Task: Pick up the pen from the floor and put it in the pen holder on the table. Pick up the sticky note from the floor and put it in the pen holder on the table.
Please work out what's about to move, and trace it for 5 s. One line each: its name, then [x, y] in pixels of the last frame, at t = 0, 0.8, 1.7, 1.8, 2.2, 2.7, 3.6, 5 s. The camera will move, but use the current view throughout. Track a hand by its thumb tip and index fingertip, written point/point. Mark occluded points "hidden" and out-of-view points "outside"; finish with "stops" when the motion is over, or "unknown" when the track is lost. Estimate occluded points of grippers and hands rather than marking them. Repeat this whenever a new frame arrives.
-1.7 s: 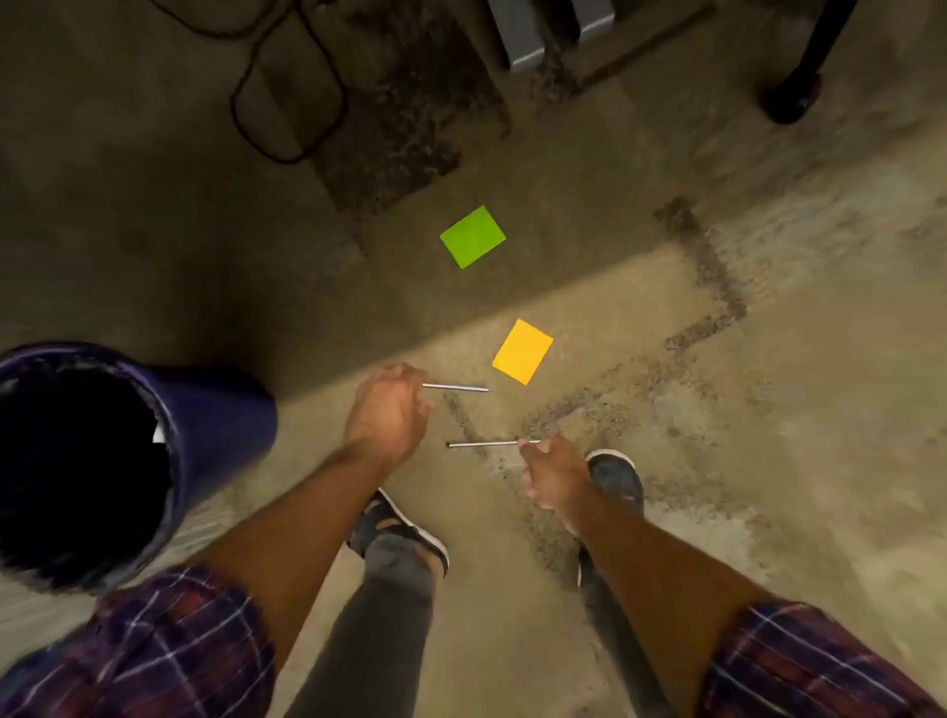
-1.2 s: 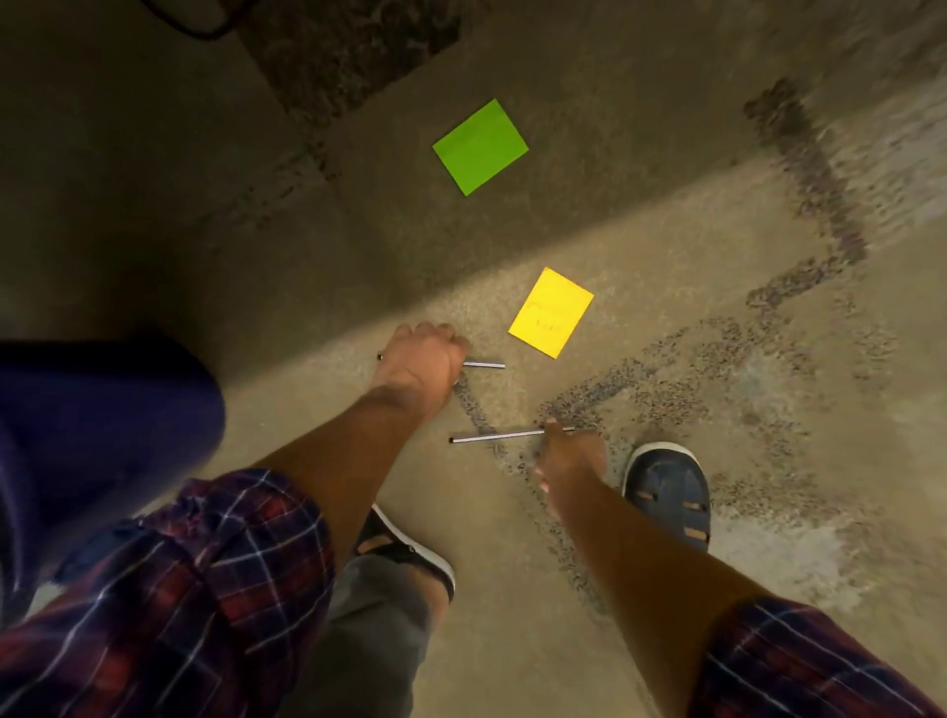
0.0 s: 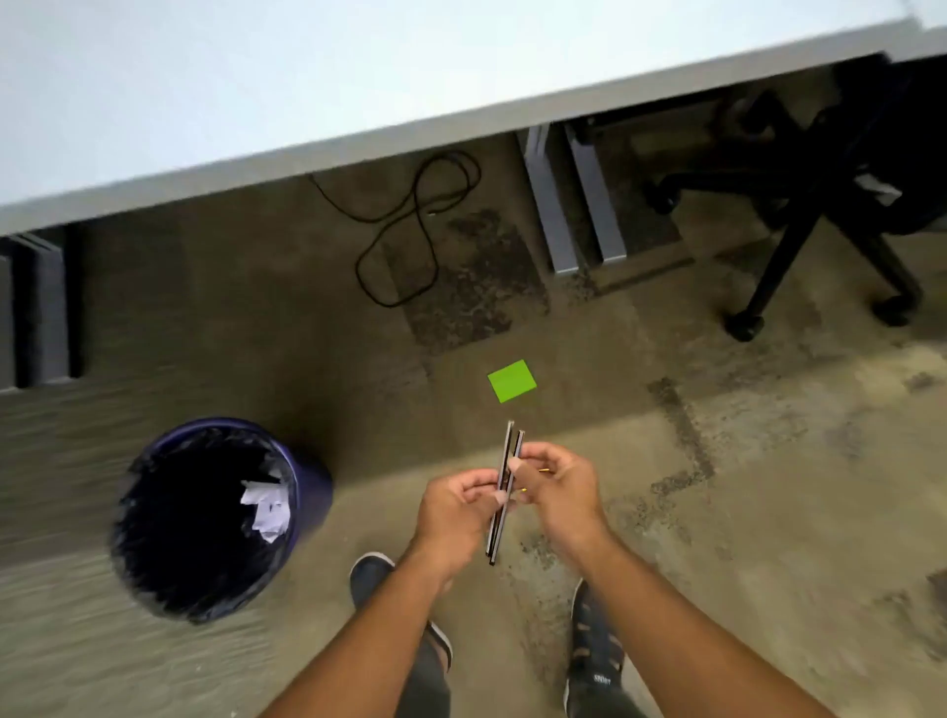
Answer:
slim silver and black pen: [500, 486] outside hidden hidden outside outside outside outside
slim silver and black pen: [507, 496] outside hidden hidden outside outside outside outside
left hand: [499, 500]/[506, 481] [62, 489]/[93, 427] outside outside outside outside outside [521, 407]/[480, 353]
right hand: [512, 466]/[512, 456] outside unknown

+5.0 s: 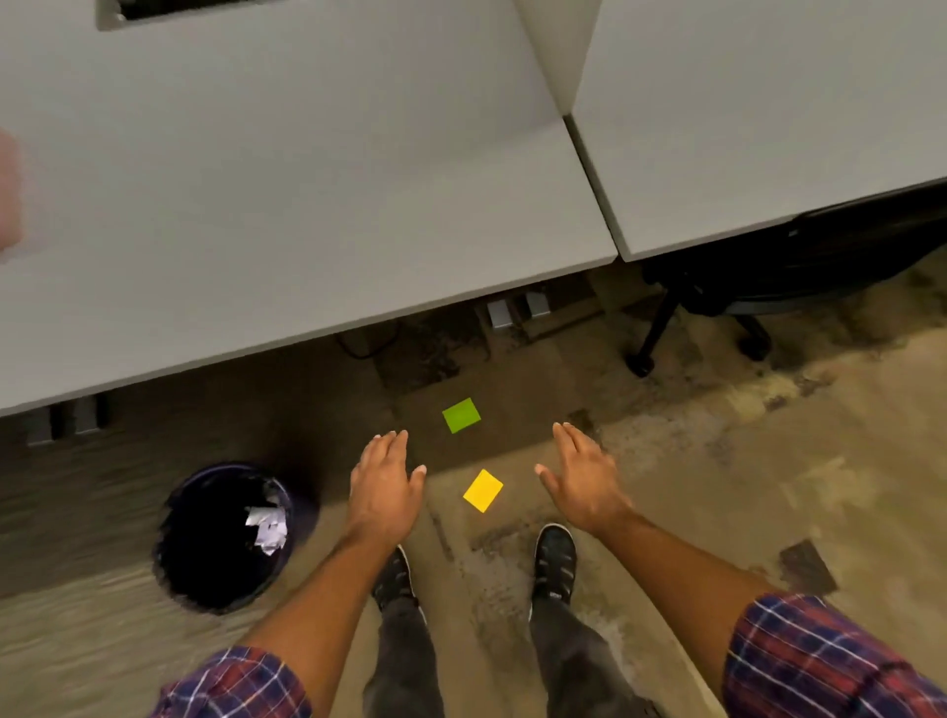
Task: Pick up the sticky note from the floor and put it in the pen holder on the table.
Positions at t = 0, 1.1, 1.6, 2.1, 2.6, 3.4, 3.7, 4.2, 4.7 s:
green sticky note: [462, 415] [471, 412] [469, 414] [485, 436] [521, 410] [443, 424] [214, 463] outside outside
yellow sticky note: [482, 490] [482, 490] [483, 493] [502, 471] [511, 399] [450, 412] [236, 447] outside outside
left hand: [423, 463]/[402, 429] [470, 424]/[461, 402] [464, 428]/[455, 411] [477, 440]/[475, 445] [517, 435]/[503, 418] [458, 480]/[423, 414] [242, 504]/[200, 435] outside outside
right hand: [539, 462]/[561, 423] [479, 500]/[498, 479] [487, 493]/[496, 487] [518, 472]/[510, 472] [526, 422]/[515, 410] [466, 402]/[449, 406] [289, 435]/[277, 418] outside outside

